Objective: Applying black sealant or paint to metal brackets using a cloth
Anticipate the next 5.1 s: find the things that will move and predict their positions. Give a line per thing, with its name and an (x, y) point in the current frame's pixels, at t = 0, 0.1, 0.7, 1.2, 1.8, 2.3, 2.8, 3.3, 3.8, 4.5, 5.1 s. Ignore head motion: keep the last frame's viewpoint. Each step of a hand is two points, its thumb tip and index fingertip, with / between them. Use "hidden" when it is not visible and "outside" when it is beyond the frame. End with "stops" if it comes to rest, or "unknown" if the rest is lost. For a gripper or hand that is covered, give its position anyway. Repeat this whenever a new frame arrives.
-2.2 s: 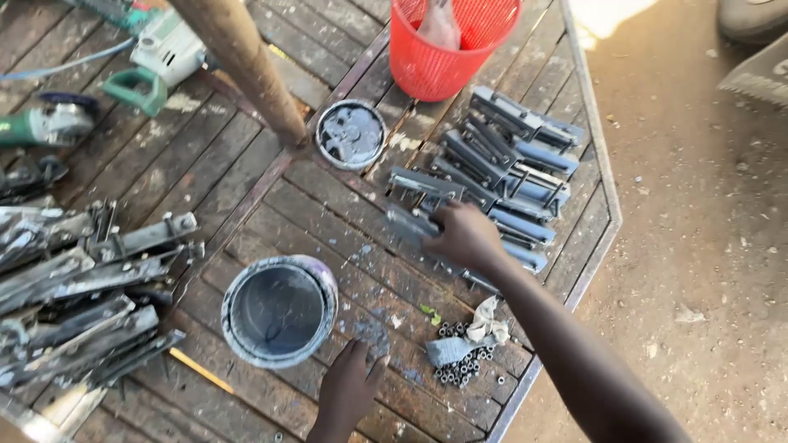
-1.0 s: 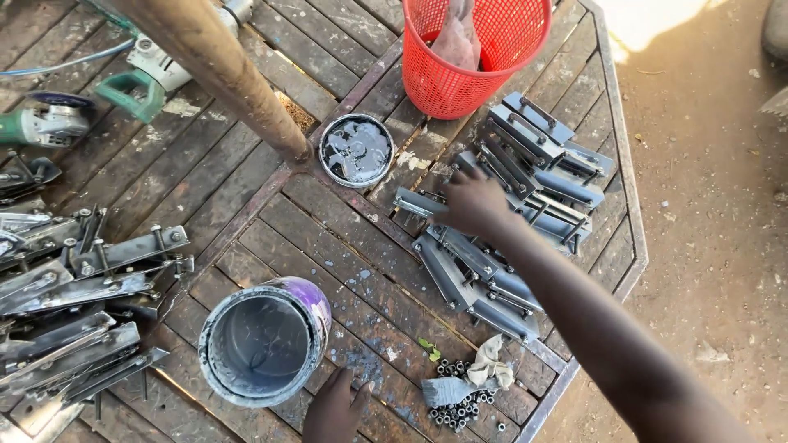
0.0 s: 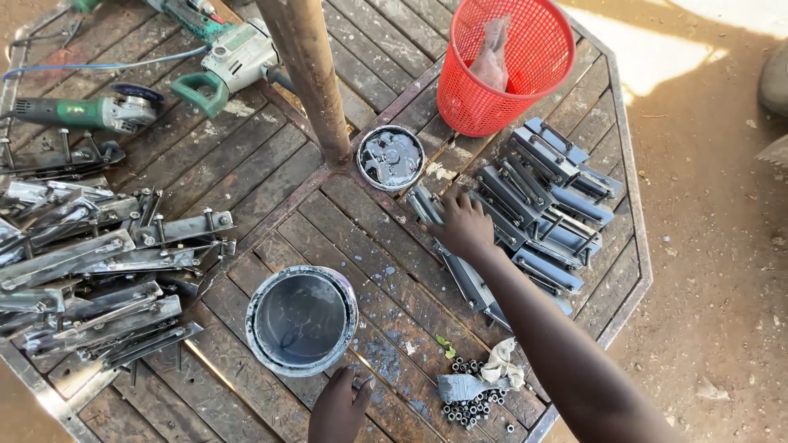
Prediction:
red plastic mesh basket: (504, 64) (504, 64) (469, 48) (356, 50) stops
steel angle bracket with two holes: hidden hidden hidden hidden (134, 389) outside outside outside (197, 442) (222, 423) outside
dark metal clamp with two long bolts: hidden hidden hidden hidden hidden (275, 441) (261, 442) outside outside outside outside
left hand: (368, 383)/(358, 376) (367, 385)/(360, 384) (369, 382)/(366, 385) (324, 387)/(322, 380) (182, 364)/(168, 339) (231, 421)/(225, 413) (226, 440)/(235, 421) (216, 439)/(234, 426) (170, 439)/(193, 420) (206, 425)/(212, 424) (216, 435)/(234, 436)
right hand: (422, 227)/(450, 188) (433, 220)/(448, 197) (485, 88)/(494, 73) (375, 107)/(387, 102) (334, 427)/(328, 431) outside outside outside outside outside outside/(260, 420)

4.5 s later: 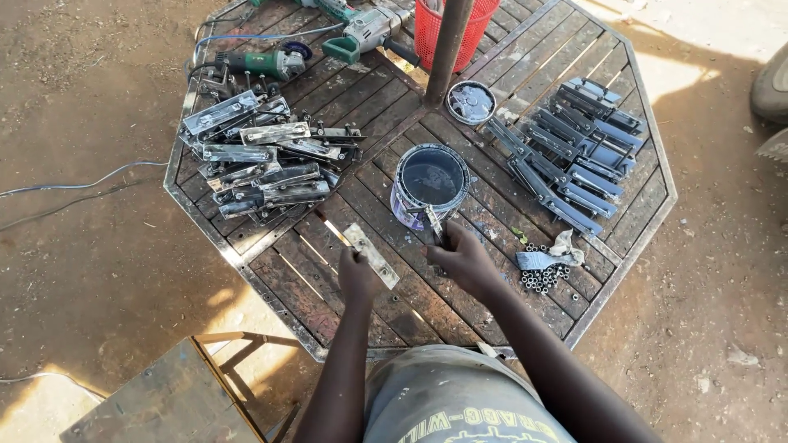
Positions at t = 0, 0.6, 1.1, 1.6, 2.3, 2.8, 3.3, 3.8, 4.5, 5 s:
steel angle bracket with two holes: (371, 256) (393, 263) (426, 255) (388, 245) (387, 234) (393, 198) (369, 206) (397, 183) (423, 179) (423, 186)
dark metal clamp with two long bolts: (436, 231) (414, 261) (442, 259) (418, 265) stops
paintbrush with cloth-wrapped handle: (550, 257) (550, 257) (550, 257) (546, 262) (581, 226) (489, 143) (432, 155) (483, 156) (460, 141) (495, 128)
left hand: (361, 255)/(363, 258) (381, 245)/(389, 253) (422, 267)/(424, 273) (391, 266)/(395, 272) (393, 253)/(391, 257) (402, 221)/(400, 226) (368, 230)/(370, 233) (389, 210)/(393, 219) (402, 193)/(409, 194) (391, 202)/(402, 210)
right hand: (428, 257)/(432, 252) (408, 249)/(412, 235) (443, 235)/(441, 237) (553, 269)/(559, 279) (600, 229)/(583, 228) (491, 167)/(493, 159) (434, 168)/(445, 166) (486, 150)/(486, 155) (468, 132)/(469, 142) (501, 116)/(499, 128)

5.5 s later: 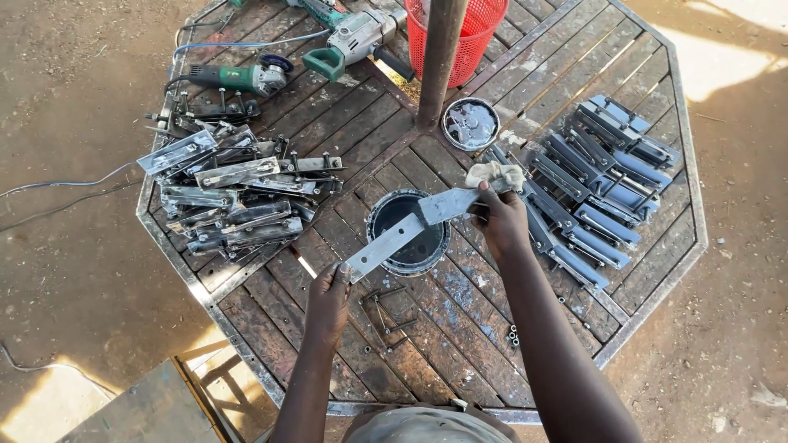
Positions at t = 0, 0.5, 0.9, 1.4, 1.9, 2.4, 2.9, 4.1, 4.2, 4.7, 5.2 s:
steel angle bracket with two holes: (384, 246) (388, 246) (385, 244) (387, 247) (396, 240) (414, 243) (422, 245) (421, 232) (419, 233) (426, 236) (423, 257)
paintbrush with cloth-wrapped handle: (470, 194) (444, 206) (454, 193) (453, 217) (464, 204) (493, 192) (508, 189) (481, 242) (467, 248) (476, 242) (496, 219)
left hand: (342, 267)/(354, 278) (352, 261)/(363, 278) (345, 265)/(358, 274) (353, 275)/(349, 277) (372, 267)/(376, 276) (388, 266)/(387, 277) (393, 273)/(388, 287) (388, 270)/(386, 281) (392, 270)/(387, 283) (393, 270)/(394, 285) (396, 276)/(404, 293)
right hand: (481, 181)/(482, 191) (453, 189)/(455, 200) (460, 177)/(464, 184) (468, 211)/(468, 211) (470, 202)/(470, 198) (504, 186)/(504, 184) (517, 183)/(518, 184) (497, 233)/(489, 223) (475, 240)/(463, 237) (487, 233)/(484, 225) (503, 206)/(504, 207)

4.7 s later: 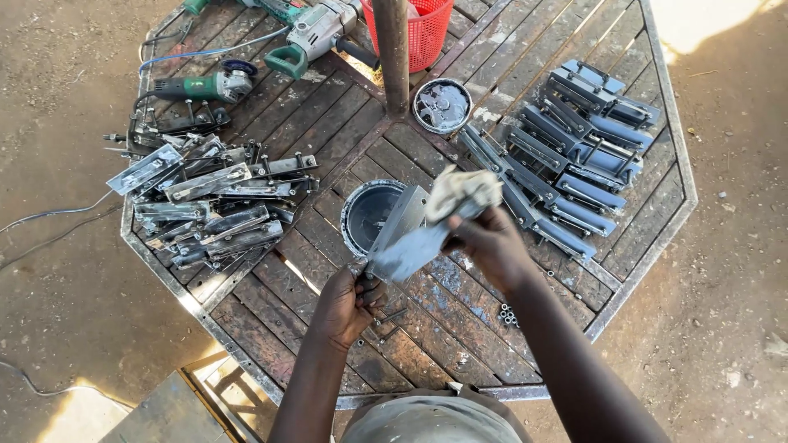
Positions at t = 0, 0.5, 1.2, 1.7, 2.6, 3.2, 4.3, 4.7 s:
steel angle bracket with two holes: (396, 225) (393, 248) (371, 248) (361, 252) (356, 258) (356, 256) (343, 254) (351, 257)
paintbrush with cloth-wrapped handle: (436, 228) (456, 202) (458, 193) (428, 193) (435, 209) (416, 210) stops
left hand: (367, 263)/(368, 278) (366, 269)/(377, 285) (345, 280)/(352, 272) (337, 285)/(342, 275) (335, 286)/(339, 275) (352, 269)/(346, 275) (344, 260)/(353, 288) (339, 280)/(351, 296)
right hand: (451, 217)/(447, 209) (464, 188)/(467, 188) (471, 191)/(475, 189) (436, 198)/(437, 193) (464, 217)/(462, 222) (366, 256)/(360, 251) (353, 269)/(360, 271) (339, 290)/(351, 292)

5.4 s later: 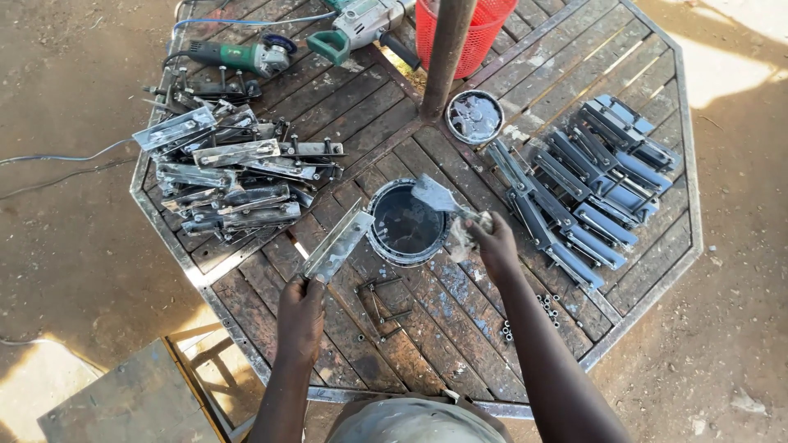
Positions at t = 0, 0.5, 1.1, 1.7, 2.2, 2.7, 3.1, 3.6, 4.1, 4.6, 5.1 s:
steel angle bracket with two holes: (337, 244) (323, 242) (364, 232) (368, 235) (393, 233) (396, 229) (400, 230) (409, 236) (433, 246) (450, 244) (459, 239)
paintbrush with cloth-wrapped handle: (452, 212) (408, 213) (461, 216) (464, 234) (453, 218) (467, 213) (453, 244) (519, 243) (528, 296) (537, 248) (570, 229)
left hand: (316, 283)/(325, 288) (299, 271)/(310, 283) (330, 257)/(340, 268) (334, 260)/(343, 272) (358, 253)/(367, 262) (363, 250)/(372, 258) (362, 252)/(370, 264) (376, 255)/(365, 252) (420, 263)/(410, 253) (431, 274)/(435, 269) (432, 268)/(436, 274)
right hand: (462, 221)/(469, 221) (410, 218)/(416, 209) (472, 212)/(476, 216) (476, 216)/(472, 221) (464, 202)/(466, 201) (479, 207)/(479, 205) (444, 251)/(445, 236) (530, 237)/(530, 222) (495, 288)/(489, 275) (523, 251)/(526, 235) (546, 226)/(556, 214)

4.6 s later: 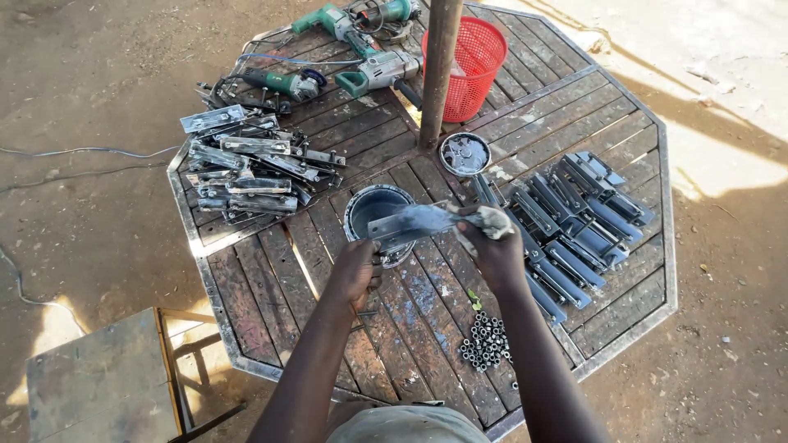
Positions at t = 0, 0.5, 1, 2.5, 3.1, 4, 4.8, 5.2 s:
steel angle bracket with two holes: (400, 225) (405, 218) (399, 218) (412, 216) (412, 213) (410, 220) (411, 216) (415, 216)
paintbrush with cloth-wrapped handle: (456, 219) (483, 206) (488, 197) (512, 187) (551, 176) (485, 207) (470, 210) (468, 212)
left hand: (378, 246)/(385, 247) (379, 239)/(381, 245) (372, 244)/(369, 250) (374, 242)/(369, 250) (375, 241)/(372, 250) (377, 235)/(381, 228) (378, 232)/(391, 229) (379, 231)/(392, 236)
right hand: (453, 230)/(458, 218) (474, 211)/(482, 201) (484, 204)/(489, 191) (512, 177)/(510, 178) (574, 165)/(571, 173) (494, 187)/(500, 194) (470, 200)/(469, 200) (468, 198)/(471, 207)

